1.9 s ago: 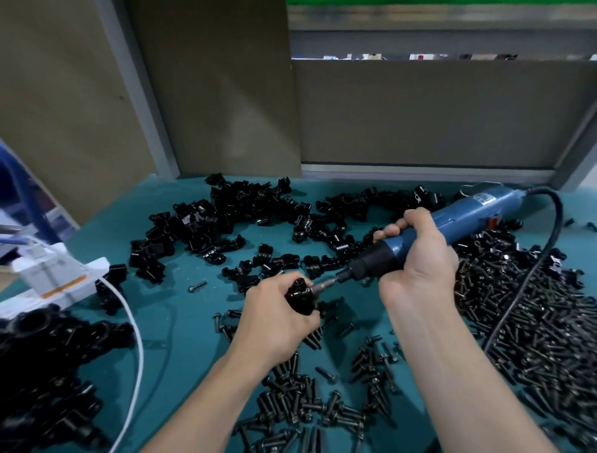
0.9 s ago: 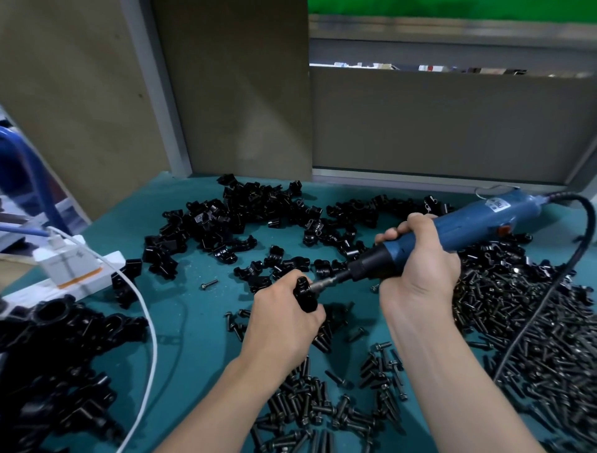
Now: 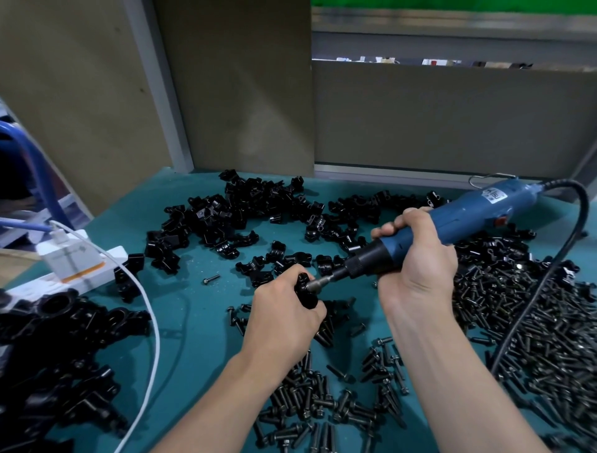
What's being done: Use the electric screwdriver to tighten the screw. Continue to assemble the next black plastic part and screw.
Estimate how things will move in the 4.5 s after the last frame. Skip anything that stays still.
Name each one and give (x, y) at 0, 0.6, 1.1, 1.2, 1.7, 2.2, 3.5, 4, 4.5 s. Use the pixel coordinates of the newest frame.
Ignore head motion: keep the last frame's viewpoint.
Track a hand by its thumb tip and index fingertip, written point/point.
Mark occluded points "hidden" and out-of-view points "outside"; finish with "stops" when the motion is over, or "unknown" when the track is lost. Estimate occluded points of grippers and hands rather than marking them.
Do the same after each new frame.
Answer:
blue electric screwdriver: (443, 225) (443, 226) (440, 227) (444, 213) (462, 219) (370, 275) (384, 279) stops
black plastic clamp part: (306, 290) (304, 291) (308, 293) (311, 294) (307, 286) (297, 260) (290, 298) (251, 289) (256, 284)
left hand: (317, 301)/(315, 295) (320, 303)/(318, 286) (324, 306)/(319, 290) (328, 309)/(321, 293) (336, 304)/(325, 294) (318, 270)/(315, 255) (311, 304)/(308, 293) (269, 283)/(256, 268) (278, 281)/(268, 272)
right hand: (392, 215)/(413, 213) (390, 214)/(410, 212) (390, 215)/(410, 211) (388, 208)/(409, 202) (419, 213)/(428, 204) (349, 277)/(371, 282) (395, 340)/(376, 335) (425, 337)/(404, 329) outside/(379, 451)

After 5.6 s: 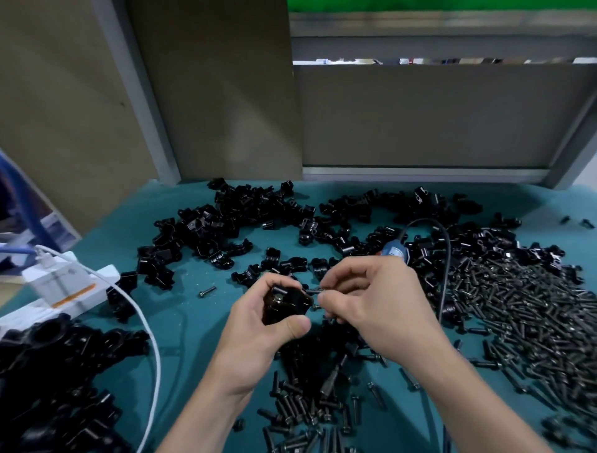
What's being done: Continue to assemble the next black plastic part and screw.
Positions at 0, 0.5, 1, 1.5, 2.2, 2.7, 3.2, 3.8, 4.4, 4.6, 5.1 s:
black plastic clamp part: (285, 304) (290, 309) (291, 311) (295, 312) (289, 320) (278, 324) (278, 317) (258, 315) (281, 315) (289, 311) (299, 310)
dark metal screw: (314, 291) (318, 306) hidden hidden (319, 321) hidden hidden hidden hidden hidden hidden
dark metal screw: hidden hidden hidden hidden hidden hidden hidden hidden (307, 310) (312, 302) (316, 296)
left hand: (319, 321)/(304, 294) (321, 327)/(312, 298) (320, 330)/(316, 294) (321, 327)/(317, 297) (317, 339)/(313, 305) (303, 337)/(301, 303) (301, 331)/(298, 300) (287, 328)/(279, 302) (304, 335)/(303, 296) (312, 331)/(312, 291) (319, 327)/(316, 283)
right hand: (319, 296)/(323, 294) (326, 309)/(329, 311) (312, 286)/(334, 324) (321, 295)/(328, 315) (358, 407)/(375, 412) outside (359, 450)/(366, 451) (290, 445)/(286, 450) (311, 314)/(299, 309) (315, 298)/(315, 313) (328, 289)/(354, 329)

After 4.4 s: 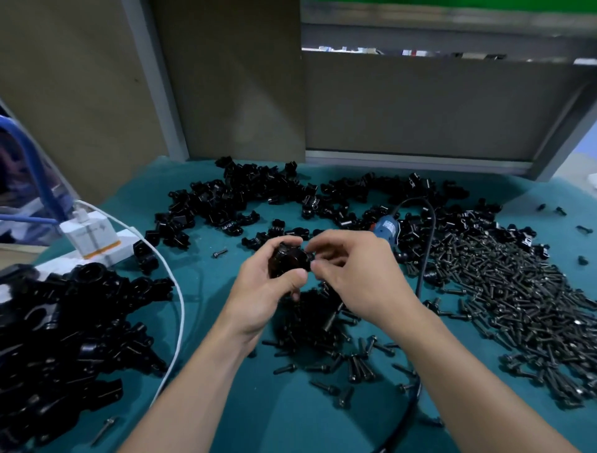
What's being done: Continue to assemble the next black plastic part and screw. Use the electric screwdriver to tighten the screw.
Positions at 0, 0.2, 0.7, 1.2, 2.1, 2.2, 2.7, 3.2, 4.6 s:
blue electric screwdriver: (384, 230) (384, 230) (384, 230) (365, 251) (388, 203) (401, 203) (410, 197) (414, 200) (406, 198)
black plastic clamp part: (288, 261) (295, 258) (302, 259) (276, 255) (277, 259) (279, 263) (295, 272) (291, 269) (286, 271)
left hand: (307, 276)/(307, 246) (313, 275)/(314, 243) (319, 274)/(318, 237) (294, 256)/(289, 252) (298, 271)/(287, 257) (295, 277)/(287, 263) (305, 289)/(303, 271) (301, 288)/(301, 268) (292, 290)/(292, 273)
right hand: (314, 260)/(304, 255) (316, 250)/(316, 261) (328, 243)/(349, 275) (344, 244)/(370, 263) (376, 180)/(373, 179) (380, 177)/(386, 184) (375, 192)/(391, 187) (378, 192)/(397, 186) (367, 193)/(385, 188)

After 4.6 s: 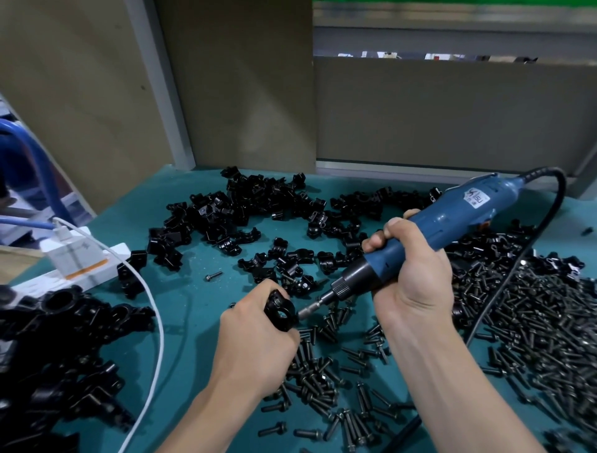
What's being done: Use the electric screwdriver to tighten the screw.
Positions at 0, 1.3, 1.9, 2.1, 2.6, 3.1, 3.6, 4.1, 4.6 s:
blue electric screwdriver: (427, 234) (429, 223) (435, 246) (435, 246) (437, 243) (434, 246) (455, 256) (429, 253) (420, 254)
black plastic clamp part: (281, 311) (290, 318) (298, 326) (298, 326) (295, 317) (294, 318) (311, 328) (298, 319) (302, 352)
left hand: (287, 332)/(288, 315) (302, 347)/(293, 328) (310, 372)/(290, 345) (304, 373)/(281, 340) (300, 357)/(281, 337) (295, 355)/(275, 340) (306, 367)/(301, 350) (285, 340)/(283, 334) (288, 396)/(294, 396)
right hand: (379, 223)/(401, 218) (384, 225)/(398, 202) (414, 228)/(412, 216) (414, 228)/(412, 218) (417, 224)/(419, 215) (416, 226)/(423, 219) (456, 242)/(448, 215) (413, 232)/(414, 222) (405, 232)/(405, 223)

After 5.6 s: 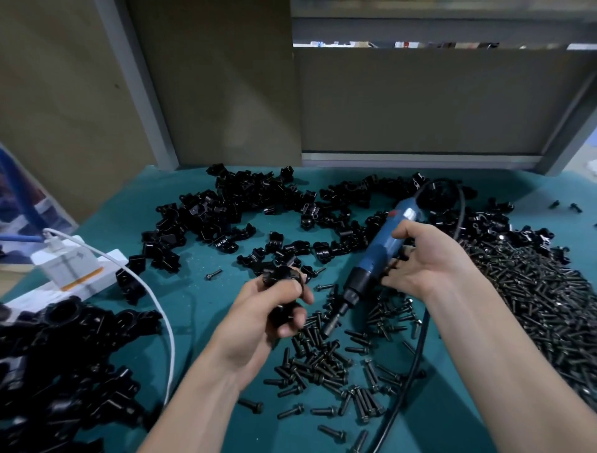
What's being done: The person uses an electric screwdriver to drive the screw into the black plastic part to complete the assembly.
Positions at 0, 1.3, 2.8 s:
black plastic clamp part: (283, 291) (294, 265) outside
left hand: (304, 290)/(300, 283) (295, 284)/(269, 227) outside
right hand: (383, 242)/(382, 240) (304, 270)/(292, 248) outside

